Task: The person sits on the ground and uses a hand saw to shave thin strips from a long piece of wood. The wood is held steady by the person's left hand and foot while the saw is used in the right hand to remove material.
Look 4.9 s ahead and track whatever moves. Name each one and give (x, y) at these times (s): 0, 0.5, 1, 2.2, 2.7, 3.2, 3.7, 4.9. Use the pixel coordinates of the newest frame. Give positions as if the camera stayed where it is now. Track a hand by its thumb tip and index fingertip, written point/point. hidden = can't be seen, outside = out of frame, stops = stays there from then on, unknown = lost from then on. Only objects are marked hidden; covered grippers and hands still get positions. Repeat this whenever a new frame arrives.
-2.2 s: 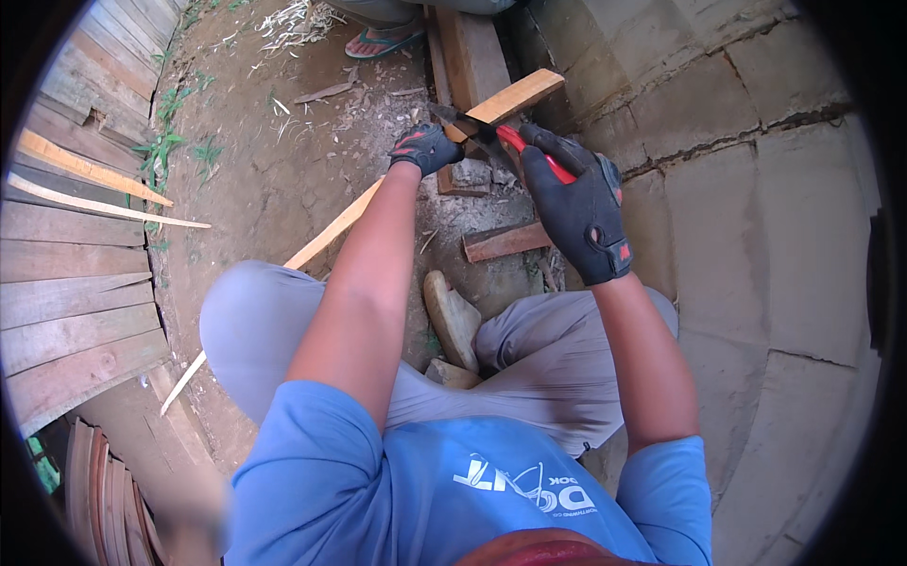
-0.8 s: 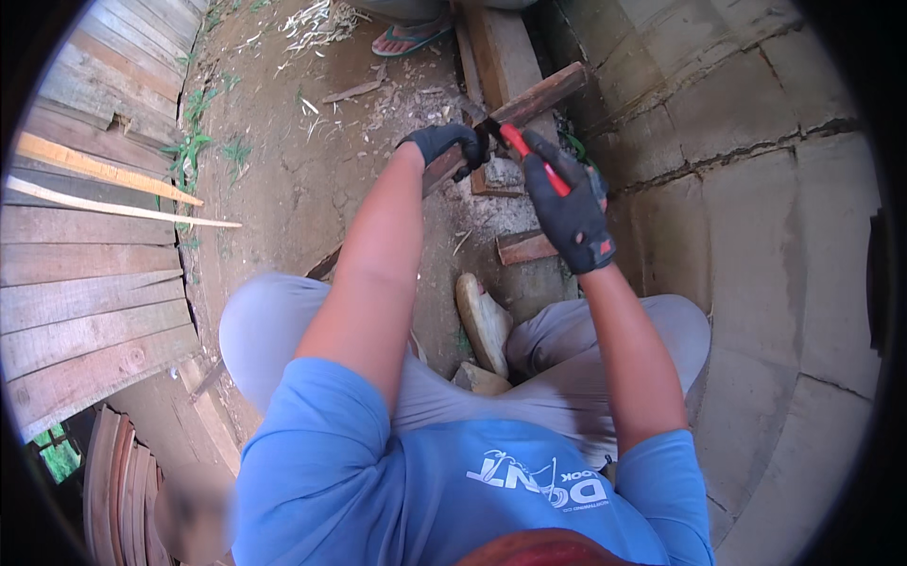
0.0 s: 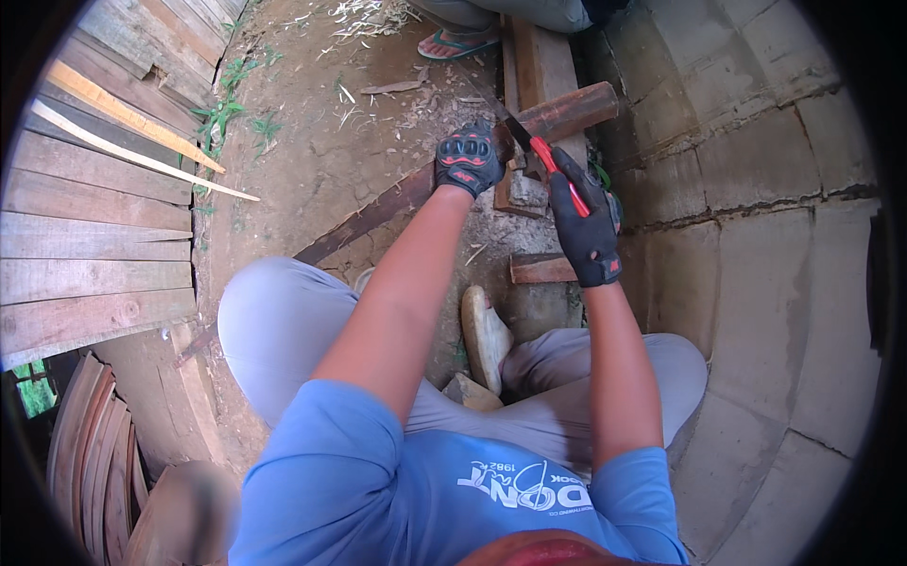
hand saw with red handle: (534, 143) (544, 168) (601, 249) (577, 174) (539, 124) (528, 117) (538, 136) (633, 284)
long tapered wooden plank: (394, 202) (392, 225) (411, 212) (411, 213) (401, 220) (402, 217) (406, 209) (385, 216)
left hand: (505, 150)/(482, 135) (507, 177)/(489, 158) (505, 170)/(494, 159) (507, 173)/(495, 162) (509, 170)/(494, 159) (508, 171)/(492, 157) (503, 166)/(495, 157) (498, 169)/(477, 147)
right hand: (552, 178)/(553, 155) (568, 204)/(568, 179) (628, 297)/(629, 269) (611, 199)/(608, 173) (566, 127)/(574, 118) (571, 124)/(578, 109) (553, 110)/(553, 110) (650, 338)/(657, 308)

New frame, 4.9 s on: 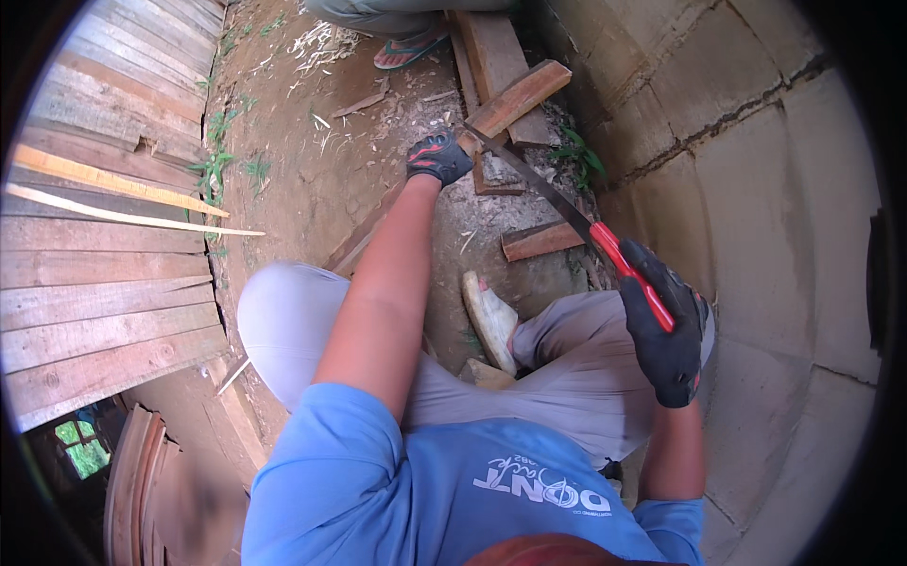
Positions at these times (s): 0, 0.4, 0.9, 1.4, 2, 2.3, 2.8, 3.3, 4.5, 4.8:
hand saw with red handle: (595, 233) (590, 245) (530, 197) (490, 158) (475, 147) (473, 141) (466, 126) (473, 128) (478, 128) (554, 202)
long tapered wooden plank: (374, 222) (396, 229) (407, 231) (406, 224) (408, 230) (407, 228) (405, 229) (407, 230) (413, 221) (409, 217)
left hand: (467, 155)/(446, 140) (489, 170)/(469, 159) (491, 170)/(478, 159) (490, 159)/(478, 156) (494, 162)/(480, 153) (497, 167)/(481, 158) (493, 168)/(481, 150) (499, 181)/(492, 167) (492, 166)/(487, 161) (484, 163)/(479, 159)
right hand: (625, 286)/(629, 253) (633, 322)/(645, 265) (567, 233)/(573, 197) (515, 179)/(523, 150) (488, 154)/(501, 133) (480, 140)/(496, 123) (469, 122)/(485, 114) (491, 135)/(495, 126) (504, 145)/(501, 127) (587, 232)/(581, 206)

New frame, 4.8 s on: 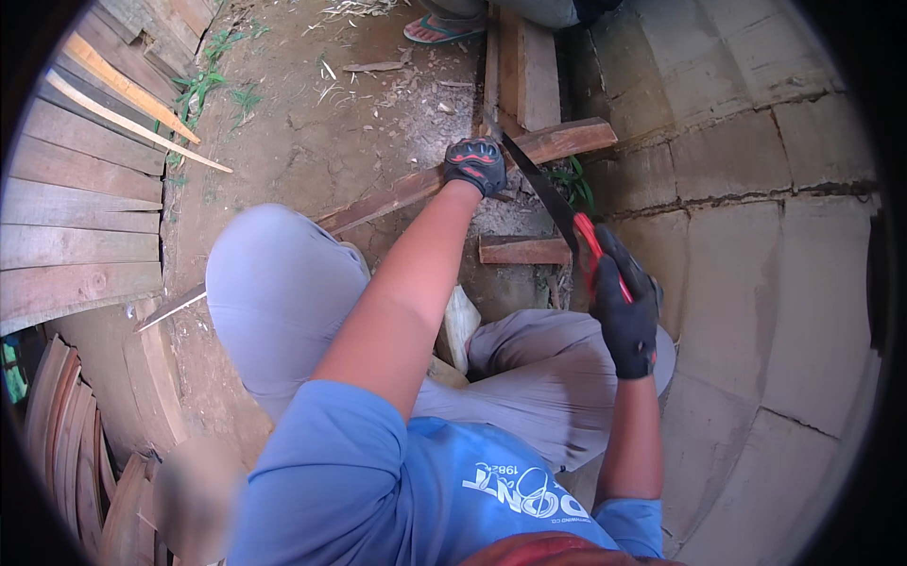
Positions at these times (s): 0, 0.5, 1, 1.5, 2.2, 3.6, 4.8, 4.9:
hand saw with red handle: (578, 224) (561, 200) (517, 136) (505, 123) (509, 126) (601, 255) (578, 206) (568, 196)
left hand: (494, 163)/(489, 157) (500, 173)/(489, 160) (504, 169)/(491, 151) (503, 169)/(496, 152) (503, 177)/(499, 164) (499, 185)/(491, 164) (503, 166)/(491, 156) (506, 168)/(494, 157)
right hand: (603, 260)/(599, 235) (589, 233)/(585, 209) (533, 143)/(536, 133) (516, 137)/(520, 124) (528, 153)/(528, 135) (629, 298)/(630, 274) (605, 249)/(609, 220) (595, 235)/(598, 209)

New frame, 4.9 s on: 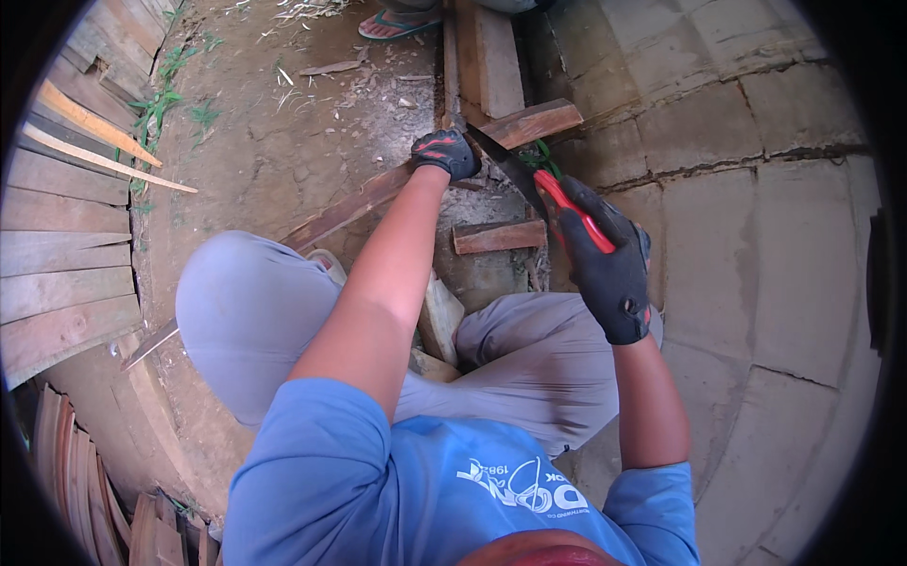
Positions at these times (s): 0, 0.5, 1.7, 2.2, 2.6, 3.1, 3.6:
hand saw with red handle: (539, 180) (535, 164) (533, 153) (528, 184) (534, 187) (526, 164) (505, 103)
long tapered wooden plank: (368, 195) (375, 198) (374, 193) (318, 218) (355, 201) (303, 201) (333, 173)
left hand: (469, 156)/(456, 147) (471, 156)/(457, 147) (459, 155)/(450, 142) (456, 170)/(440, 146) (445, 149)/(438, 145) (444, 150)/(434, 144) (450, 140)/(430, 108)
right hand: (570, 215)/(569, 188) (566, 183)/(564, 165) (547, 167)/(545, 152) (537, 220)/(539, 194) (546, 222)/(549, 192) (545, 206)/(543, 178) (525, 113)/(527, 100)

